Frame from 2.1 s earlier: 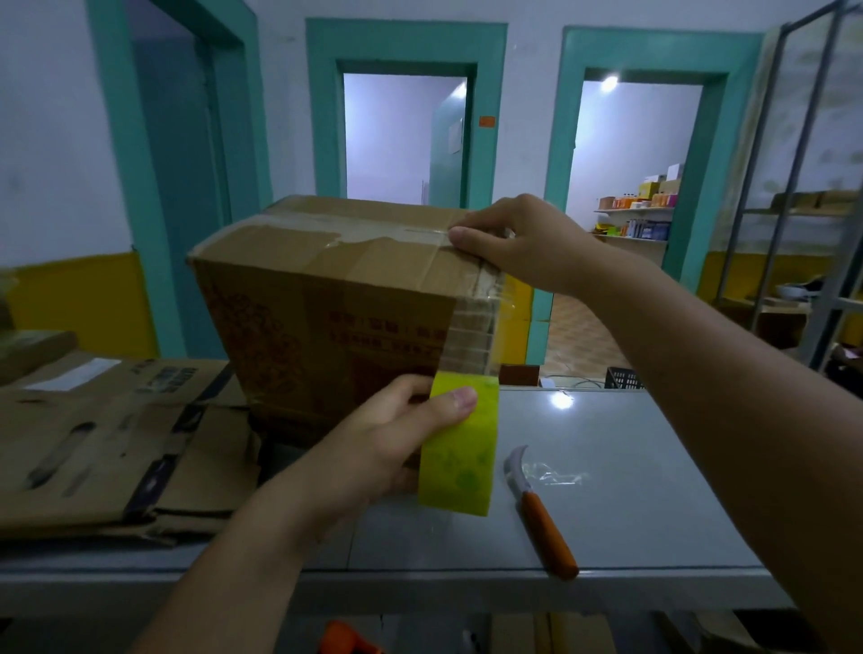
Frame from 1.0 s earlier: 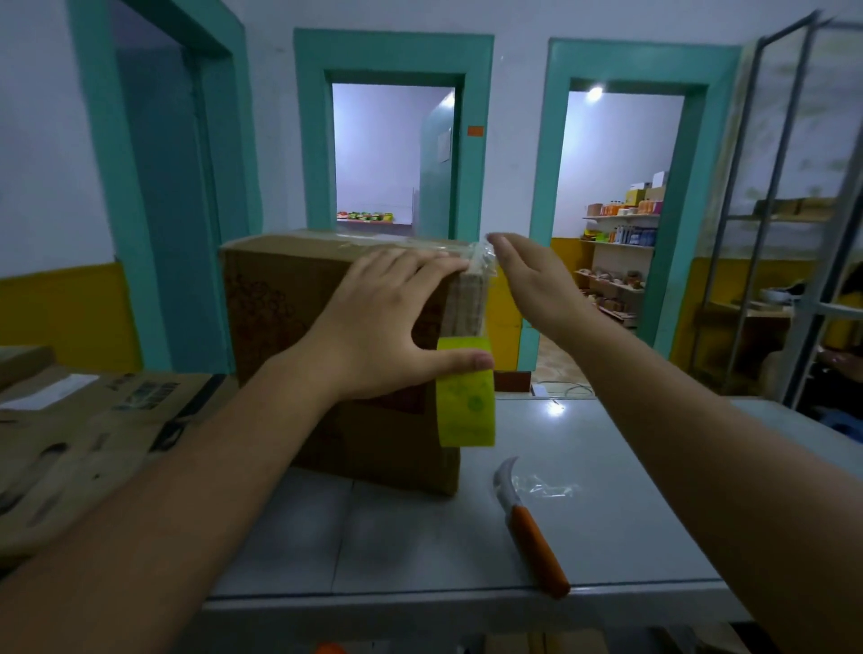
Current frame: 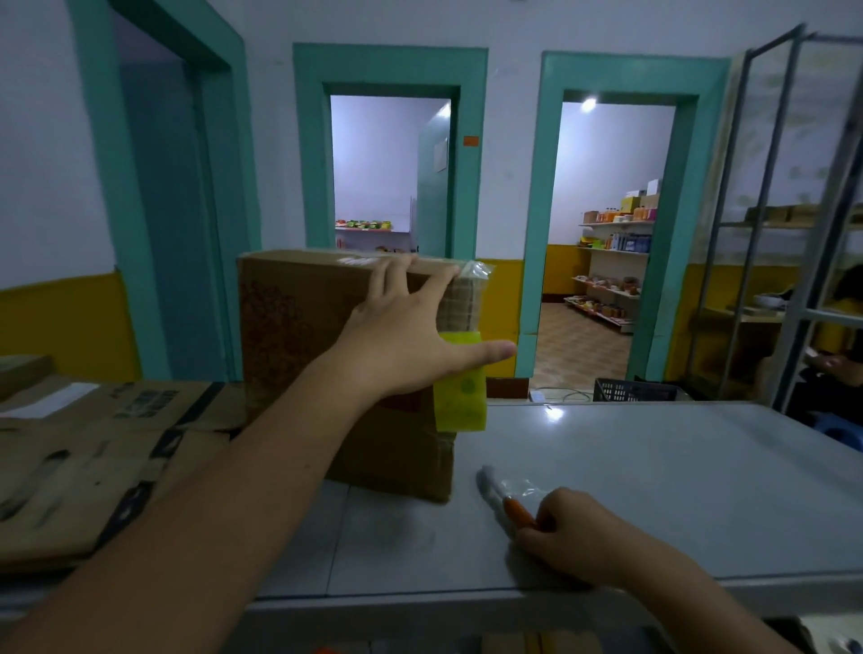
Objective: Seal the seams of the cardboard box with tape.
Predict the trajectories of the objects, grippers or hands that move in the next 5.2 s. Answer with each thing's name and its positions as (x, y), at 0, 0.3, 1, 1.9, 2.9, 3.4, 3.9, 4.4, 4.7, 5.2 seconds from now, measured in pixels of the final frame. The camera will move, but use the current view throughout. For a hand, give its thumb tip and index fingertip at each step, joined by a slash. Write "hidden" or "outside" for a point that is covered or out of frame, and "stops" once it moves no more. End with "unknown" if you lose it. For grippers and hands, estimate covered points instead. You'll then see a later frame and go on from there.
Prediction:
yellow-green tape roll: (460, 383) (453, 381) (446, 381) (442, 382) (431, 386) (429, 379) (435, 396) (462, 430) (464, 450) (447, 476)
curved knife with orange wooden handle: (515, 510) (530, 493) (517, 333) (505, 333) (547, 306) (527, 395) (535, 530) stops
left hand: (511, 343)/(459, 261) (511, 349)/(465, 266) (495, 358)/(461, 265) (493, 356)/(466, 267) (481, 368)/(465, 267) (480, 360)/(461, 269) (483, 405)/(452, 263) (501, 471)/(478, 291) (512, 469)/(472, 303) (493, 508)/(458, 382)
right hand: (514, 534)/(538, 545) (531, 510)/(545, 539) (537, 337)/(526, 355) (527, 340)/(513, 355) (587, 330)/(574, 295) (559, 401)/(538, 383) (552, 469)/(533, 433) (472, 380)/(459, 374) (483, 384)/(478, 384) (506, 433)/(499, 431)

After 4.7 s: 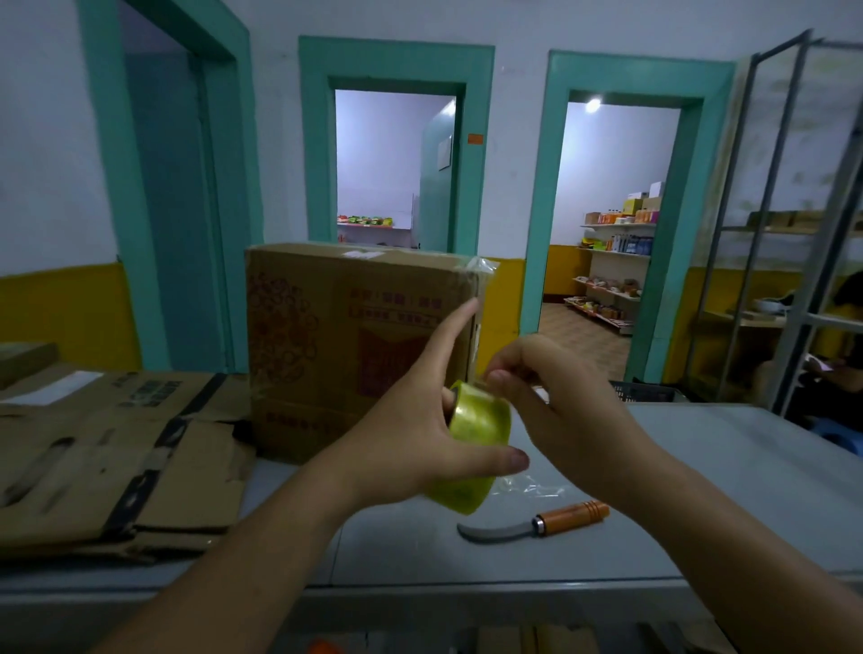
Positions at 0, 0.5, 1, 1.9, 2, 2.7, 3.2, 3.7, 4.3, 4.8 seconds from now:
brown cardboard box with red print: (359, 359) (359, 359) (359, 359) (359, 359) (359, 359) (374, 372) (464, 381) stops
yellow-green tape roll: (469, 445) (451, 472) (695, 472) (705, 498) stops
left hand: (519, 464)/(482, 298) (498, 502)/(465, 377) (720, 504)/(711, 447) (714, 461)/(698, 405) (661, 399)/(651, 343) (409, 337)/(415, 249) (401, 263)/(436, 254) (435, 304)/(450, 266) (439, 289)/(436, 272) (485, 291)/(471, 276)
right hand: (491, 380)/(486, 380) (512, 429)/(504, 427) (765, 491)/(759, 485) (737, 461)/(747, 429) (658, 405)/(667, 377) (482, 308)/(454, 258) (452, 298)/(439, 266) (515, 285)/(508, 274) (547, 291)/(529, 267) (500, 290)/(522, 277)

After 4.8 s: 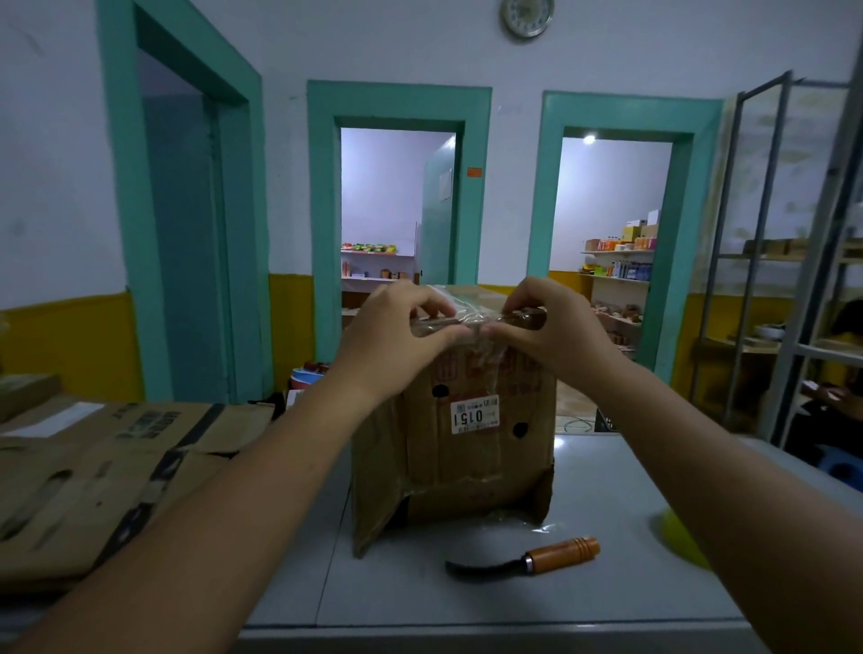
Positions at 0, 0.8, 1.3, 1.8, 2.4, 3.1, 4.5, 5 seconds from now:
brown cardboard box with red print: (458, 414) (463, 410) (443, 413) (455, 413) (455, 414) (437, 242) (428, 408) (428, 408)
yellow-green tape roll: (688, 537) (688, 537) (688, 537) (688, 537) (688, 537) (688, 537) (688, 537) (720, 539)
left hand: (469, 330)/(456, 316) (394, 331)/(396, 347) (342, 303)/(355, 339) (377, 330)/(385, 302) (386, 323)/(386, 312) (358, 316)/(364, 257) (389, 475)/(380, 445) (734, 570)/(724, 512)
right hand: (483, 329)/(506, 316) (562, 328)/(558, 329) (561, 318)/(541, 336) (548, 342)/(543, 306) (535, 337)/(542, 316) (508, 321)/(507, 286) (656, 480)/(651, 479) (790, 564)/(805, 542)

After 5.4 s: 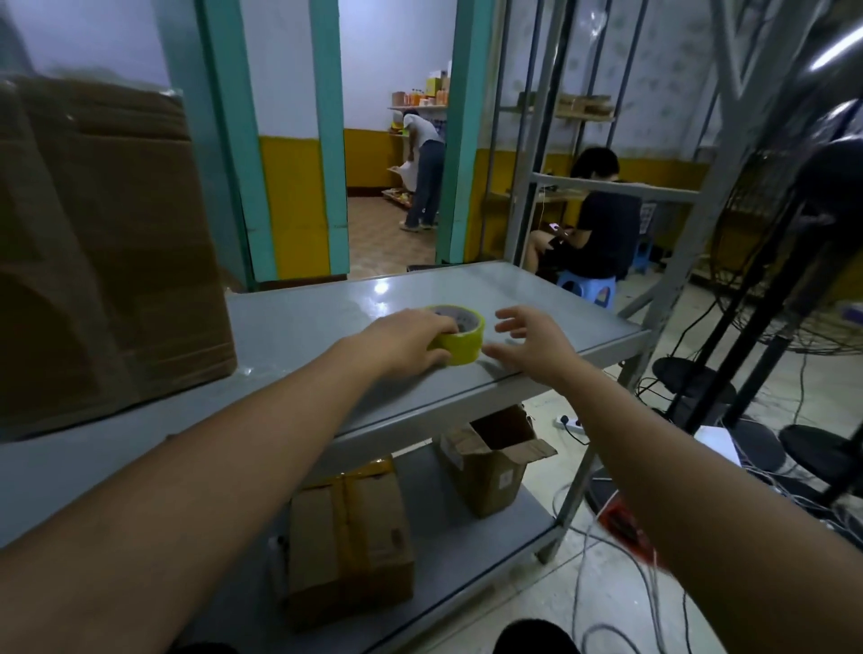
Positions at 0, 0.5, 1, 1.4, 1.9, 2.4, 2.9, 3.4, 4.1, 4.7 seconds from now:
brown cardboard box with red print: (108, 256) (108, 256) (108, 256) (108, 256) (108, 256) (108, 256) (108, 256) (108, 256) (83, 254) (115, 261)
yellow-green tape roll: (452, 334) (453, 335) outside outside outside outside outside outside outside outside
left hand: (452, 353)/(457, 338) (454, 351)/(456, 334) (55, 208)/outside outside outside outside outside outside outside outside
right hand: (483, 351)/(498, 315) (494, 329)/(495, 322) (214, 145)/(204, 139) outside (198, 65)/(196, 61) (218, 85)/(213, 77) (214, 110)/(206, 85) (178, 93)/(185, 73) (116, 93)/(123, 80) (158, 150)/(187, 84)

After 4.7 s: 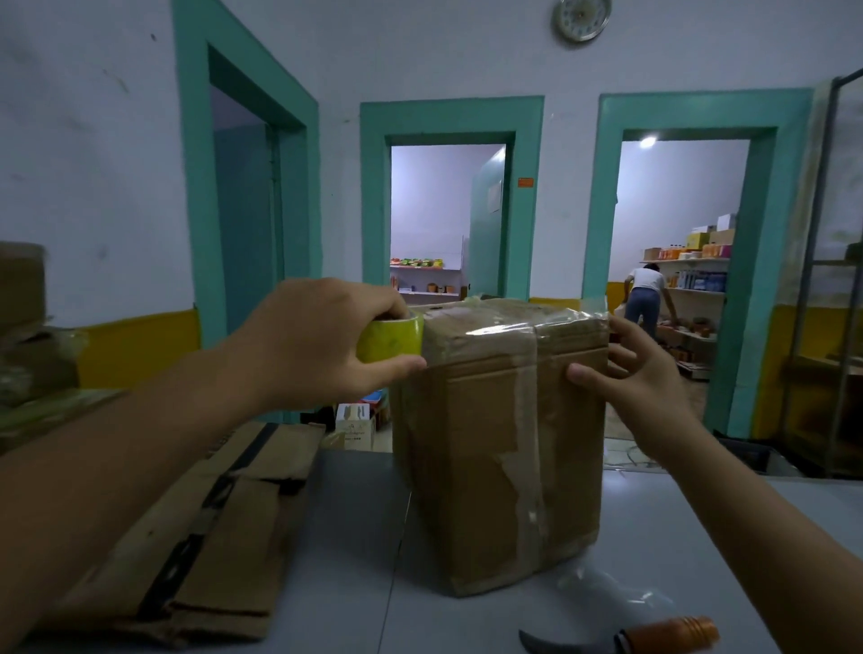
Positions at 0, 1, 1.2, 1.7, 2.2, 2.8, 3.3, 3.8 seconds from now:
brown cardboard box with red print: (502, 442) (503, 440) (499, 436) (501, 437) (500, 439) (501, 441) (495, 437) (603, 357)
yellow-green tape roll: (387, 347) (407, 344) (413, 352) (424, 361) (420, 347) (419, 353) (420, 344) (393, 425)
left hand: (424, 368)/(406, 325) (445, 360)/(460, 309) (459, 376)/(474, 310) (440, 380)/(443, 348) (428, 386)/(412, 349) (421, 392)/(427, 341) (427, 374)/(429, 295) (430, 469)/(414, 330)
right hand: (576, 374)/(592, 318) (587, 379)/(594, 330) (590, 372)/(591, 335) (590, 373)/(585, 340) (593, 373)/(588, 338) (595, 371)/(589, 338) (598, 339)/(583, 310) (516, 202)/(486, 193)

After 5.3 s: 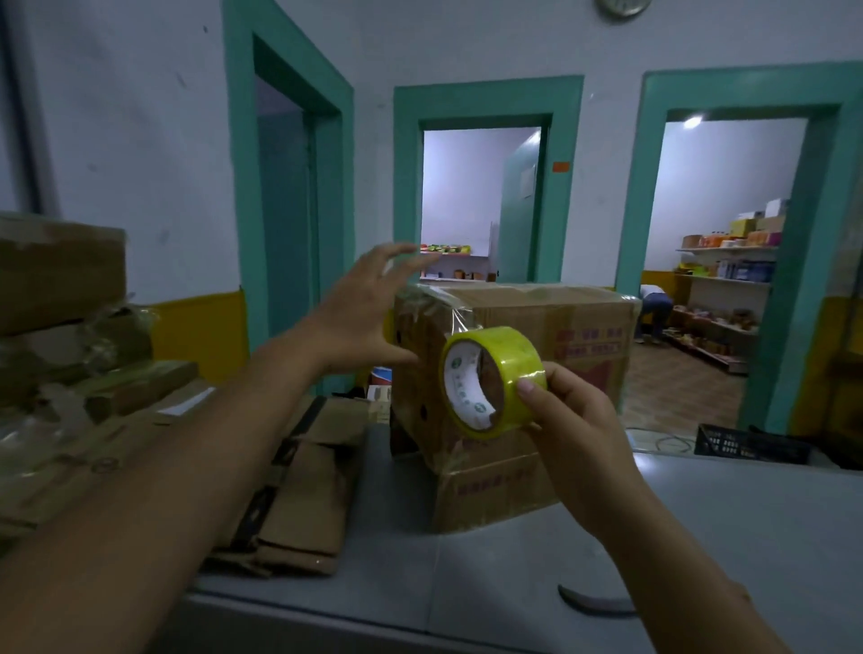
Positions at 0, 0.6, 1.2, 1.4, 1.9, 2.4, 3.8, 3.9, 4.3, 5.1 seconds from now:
brown cardboard box with red print: (519, 398) (510, 404) (516, 413) (519, 412) (502, 400) (495, 400) stops
yellow-green tape roll: (492, 383) (571, 389) (554, 394) (539, 392) (493, 451) (486, 479) (491, 495) stops
curved knife with orange wooden handle: (614, 605) (614, 605) (614, 605) (667, 600) (660, 432) (526, 412) (521, 433) (520, 433) (525, 433) (529, 435)
left hand: (426, 366)/(439, 259) (507, 360)/(504, 289) (540, 376)/(503, 300) (537, 380)/(500, 301) (486, 419)/(480, 348) (477, 432)/(466, 368) (485, 448)/(468, 384) (482, 450)/(467, 383) (479, 452)/(469, 384) (482, 455)/(471, 390)
right hand: (516, 381)/(506, 380) (631, 376)/(586, 376) (616, 504)/(601, 470) (667, 628)/(640, 562) (671, 447)/(650, 438) (538, 414)/(525, 403) (534, 437)/(520, 422) (533, 438)/(519, 422) (538, 438)/(525, 423) (542, 436)/(528, 420)

